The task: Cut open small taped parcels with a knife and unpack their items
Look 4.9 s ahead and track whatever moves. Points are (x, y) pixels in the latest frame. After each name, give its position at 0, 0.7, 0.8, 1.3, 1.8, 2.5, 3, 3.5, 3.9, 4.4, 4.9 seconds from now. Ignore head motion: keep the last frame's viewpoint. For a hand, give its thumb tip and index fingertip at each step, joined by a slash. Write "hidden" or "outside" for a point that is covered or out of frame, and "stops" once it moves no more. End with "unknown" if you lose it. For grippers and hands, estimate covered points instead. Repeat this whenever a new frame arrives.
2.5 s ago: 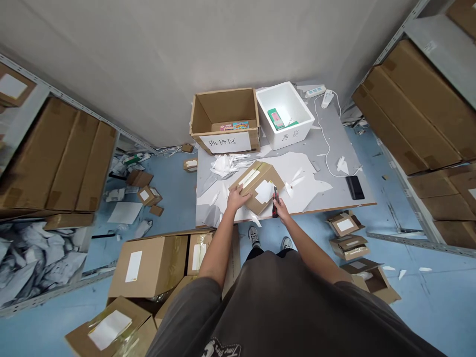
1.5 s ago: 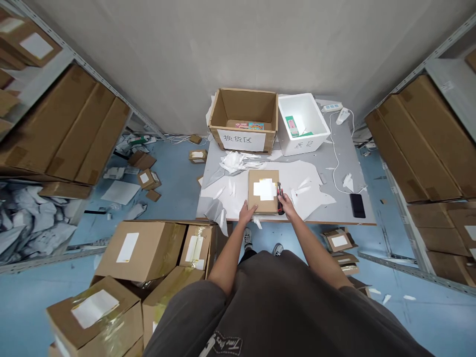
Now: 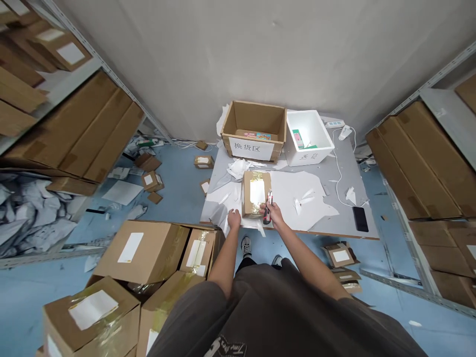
red and black utility knife: (268, 208) (274, 198) (264, 186) (257, 182) (259, 191) (264, 204) (269, 218) (272, 220) (283, 218) (288, 210) (287, 207)
left hand: (239, 205)/(237, 204) (262, 195)/(251, 184) (262, 194)/(252, 184) (255, 201)/(250, 181) (255, 202)/(248, 180) (253, 202)/(248, 180) (253, 201)/(247, 179) (251, 217)/(264, 206) (256, 216)/(266, 203) (271, 217)/(272, 199) (268, 220)/(273, 203)
right hand: (267, 199)/(267, 204) (272, 193)/(271, 192) (263, 187)/(263, 181) (253, 185)/(255, 177) unknown

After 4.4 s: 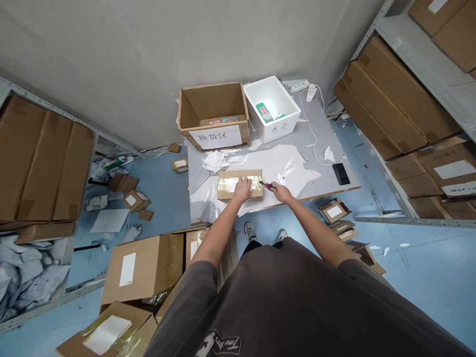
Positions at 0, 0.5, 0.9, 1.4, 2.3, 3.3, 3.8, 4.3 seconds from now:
left hand: (256, 199)/(253, 182) (254, 203)/(254, 185) (254, 204)/(254, 185) (254, 202)/(254, 184) (252, 183)/(253, 175) stops
right hand: (272, 188)/(270, 185) (270, 185)/(270, 187) (270, 188)/(272, 194) (272, 193)/(273, 198) (273, 187)/(271, 184) (272, 186)/(269, 182) stops

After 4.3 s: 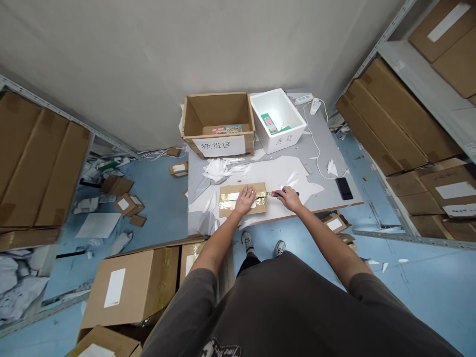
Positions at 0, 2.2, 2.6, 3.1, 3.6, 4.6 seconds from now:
red and black utility knife: (279, 194) (262, 188) (270, 185) (283, 202) (277, 196) (278, 200)
left hand: (255, 199)/(257, 191) (254, 214)/(248, 200) (252, 217)/(255, 198) (259, 210)/(261, 194) (260, 214)/(261, 195) (259, 214)/(261, 196)
right hand: (277, 197)/(274, 193) (257, 184)/(256, 183) (264, 181)/(265, 182) (279, 197)/(281, 200) (275, 197)/(277, 200) (275, 199)/(276, 204)

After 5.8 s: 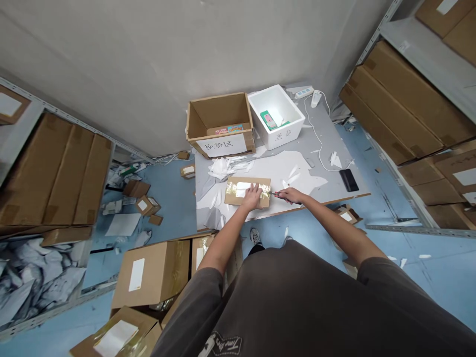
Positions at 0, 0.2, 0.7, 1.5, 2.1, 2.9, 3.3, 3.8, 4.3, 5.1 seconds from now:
small taped cardboard parcel: (248, 192) (247, 191) (248, 190) (247, 189) (247, 190) (247, 191) (246, 190) (248, 189) (249, 190) (237, 186)
red and black utility knife: (278, 194) (278, 194) (279, 201) (287, 197) (280, 194) (283, 189) (294, 189) (307, 186) stops
left hand: (261, 209)/(262, 192) (260, 210)/(262, 191) (259, 207)/(261, 191) (260, 193)/(264, 178) (262, 193)/(264, 183) (263, 193)/(264, 185) (261, 191)/(262, 183) (244, 191)/(244, 181) (238, 189)/(241, 177) (241, 200)/(228, 195)

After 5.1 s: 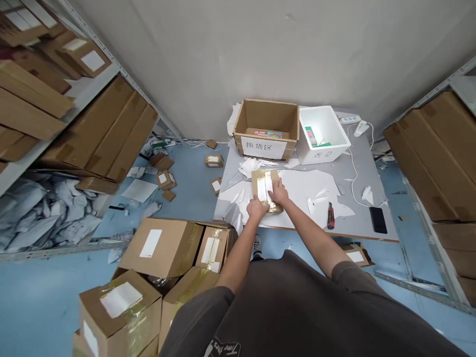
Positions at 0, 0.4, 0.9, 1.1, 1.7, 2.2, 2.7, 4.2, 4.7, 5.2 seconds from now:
small taped cardboard parcel: (266, 190) (262, 191) (267, 194) (263, 193) (254, 195) (257, 197) (259, 199) (261, 198) stops
left hand: (268, 205)/(255, 196) (253, 204)/(249, 188) (263, 202)/(261, 201) (260, 198)/(260, 202) (250, 218)/(250, 216) (250, 219)/(251, 218) (250, 220)/(251, 218) (252, 219)/(252, 218) stops
right hand: (268, 192)/(273, 182) (271, 206)/(273, 193) (286, 204)/(288, 199) (278, 202)/(278, 203) (264, 201)/(268, 189) (257, 177)/(254, 175) (259, 170)/(262, 175) (255, 171)/(260, 167) (250, 196)/(255, 189) unknown

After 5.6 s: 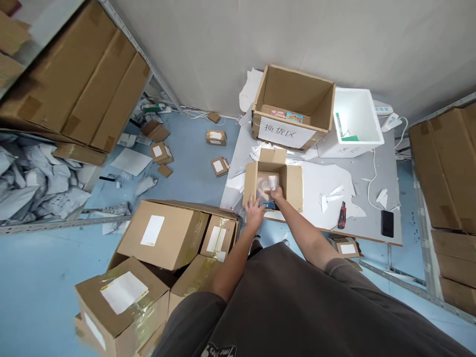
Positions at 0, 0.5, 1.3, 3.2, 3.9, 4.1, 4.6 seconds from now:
small taped cardboard parcel: (272, 185) (283, 183) (264, 181) stops
blue illustrated book: (267, 189) (277, 187) (317, 193) (318, 202) (316, 200) (319, 200) (360, 188)
left hand: (264, 211)/(265, 211) (265, 208)/(268, 206) (252, 205)/(252, 204) (298, 211)/(296, 207) (310, 206)/(304, 205) (311, 205)/(304, 202) (351, 194)/(339, 187)
right hand: (265, 191)/(271, 187) (278, 186)/(283, 183) (322, 194)/(323, 188) (324, 208)/(325, 209) (319, 208)/(323, 210) (323, 204)/(324, 204) (371, 205)/(364, 196)

